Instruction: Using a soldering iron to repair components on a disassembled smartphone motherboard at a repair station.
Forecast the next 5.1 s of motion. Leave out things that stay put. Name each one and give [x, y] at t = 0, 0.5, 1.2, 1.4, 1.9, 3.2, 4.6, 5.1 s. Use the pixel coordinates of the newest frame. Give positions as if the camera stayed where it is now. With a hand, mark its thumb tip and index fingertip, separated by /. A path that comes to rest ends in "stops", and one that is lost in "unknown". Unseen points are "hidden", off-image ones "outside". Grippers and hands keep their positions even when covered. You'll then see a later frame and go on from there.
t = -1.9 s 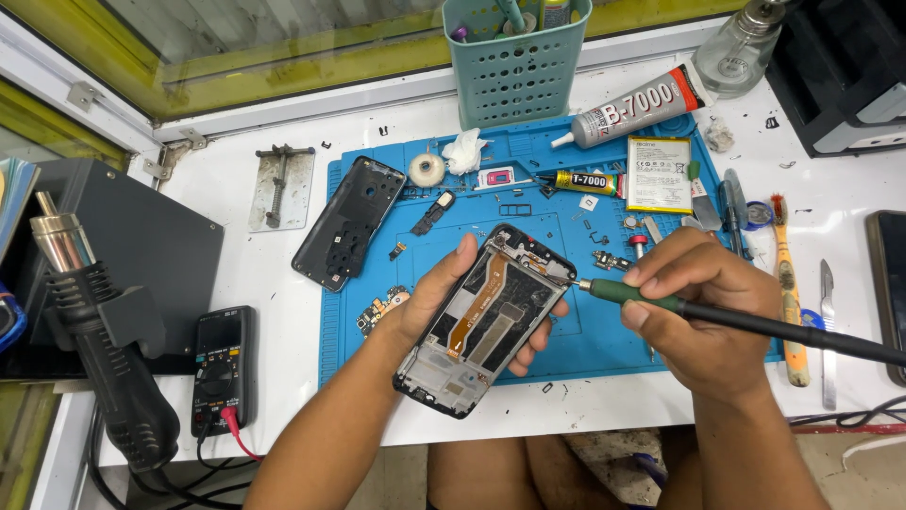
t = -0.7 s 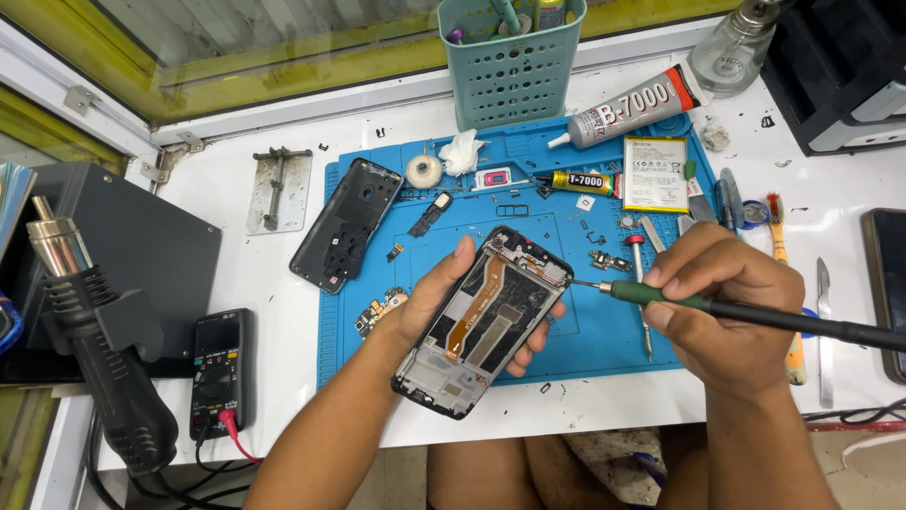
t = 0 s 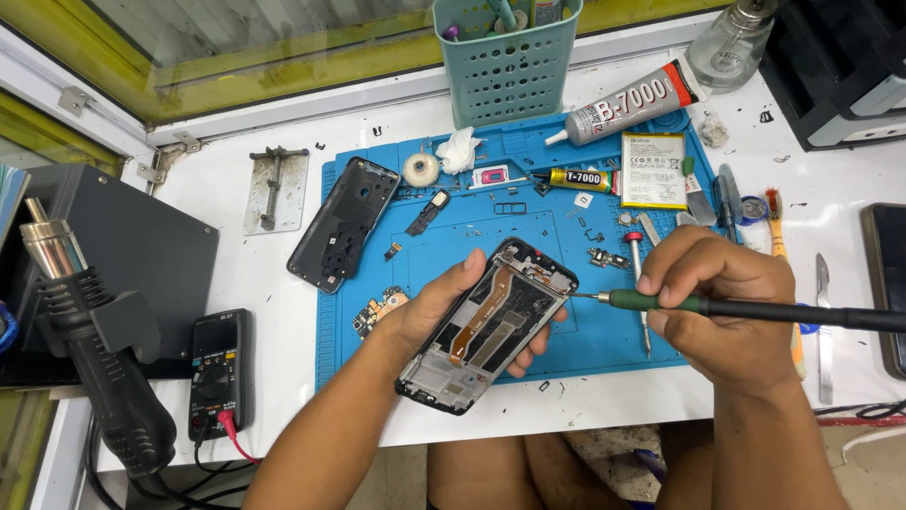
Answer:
right hand: [645, 313]/[667, 302] [642, 307]/[663, 302] [643, 302]/[663, 295] [647, 300]/[666, 294] [645, 301]/[664, 294] [646, 299]/[663, 296] [649, 299]/[667, 294] [637, 290]/[660, 278]

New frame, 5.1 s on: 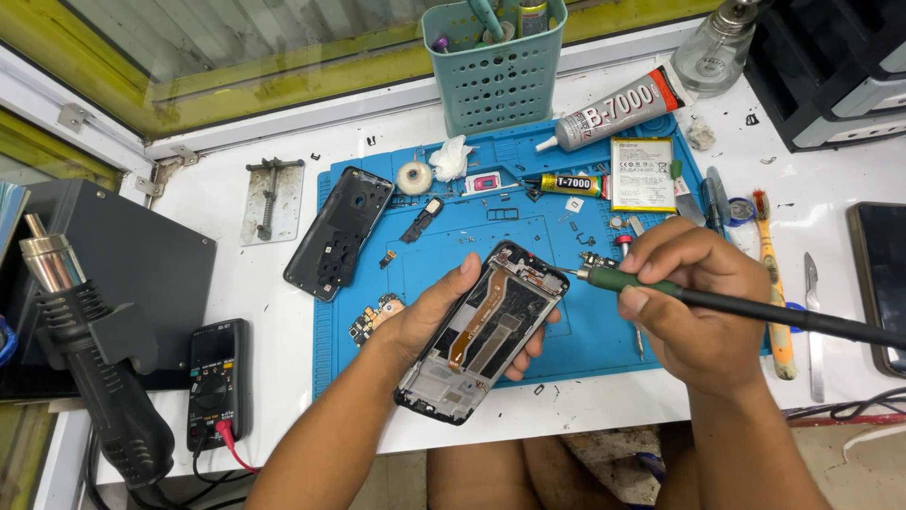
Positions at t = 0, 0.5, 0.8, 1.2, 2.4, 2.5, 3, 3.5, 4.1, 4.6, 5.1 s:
right hand: [623, 292]/[645, 280] [610, 292]/[633, 284] [609, 293]/[631, 286] [608, 295]/[629, 285] [609, 293]/[630, 285] [607, 293]/[628, 287] [613, 293]/[632, 284] [612, 293]/[630, 284] stops

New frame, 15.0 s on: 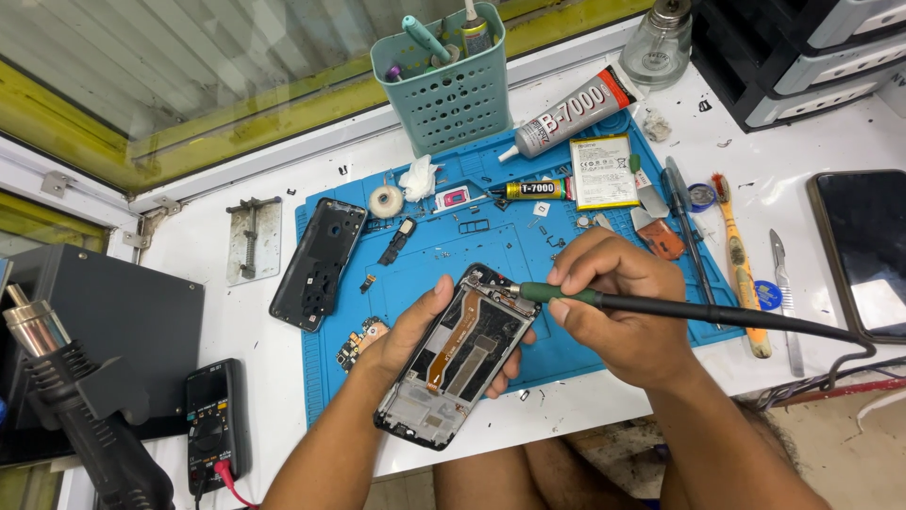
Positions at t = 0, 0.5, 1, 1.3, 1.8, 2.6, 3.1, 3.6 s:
disassembled smartphone frame with orange flex cable: [457, 356] [455, 355] [461, 357] [463, 366] [444, 371] [472, 273] [485, 239] [455, 244]
black soldering iron with green grip: [662, 307] [669, 308] [676, 314] [646, 324] [619, 310] [672, 286] [673, 295] [660, 304]
left hand: [445, 280]/[530, 342] [445, 276]/[527, 337] [441, 281]/[530, 343] [450, 299]/[533, 353] [458, 286]/[526, 365] [424, 272]/[513, 273] [464, 276]/[501, 289] [446, 264]/[465, 257]
right hand: [555, 297]/[568, 291] [548, 297]/[567, 291] [575, 269]/[577, 259] [543, 284]/[542, 268] [515, 293]/[524, 273] [579, 234]/[601, 225] [590, 234]/[619, 225] [577, 253]/[599, 233]

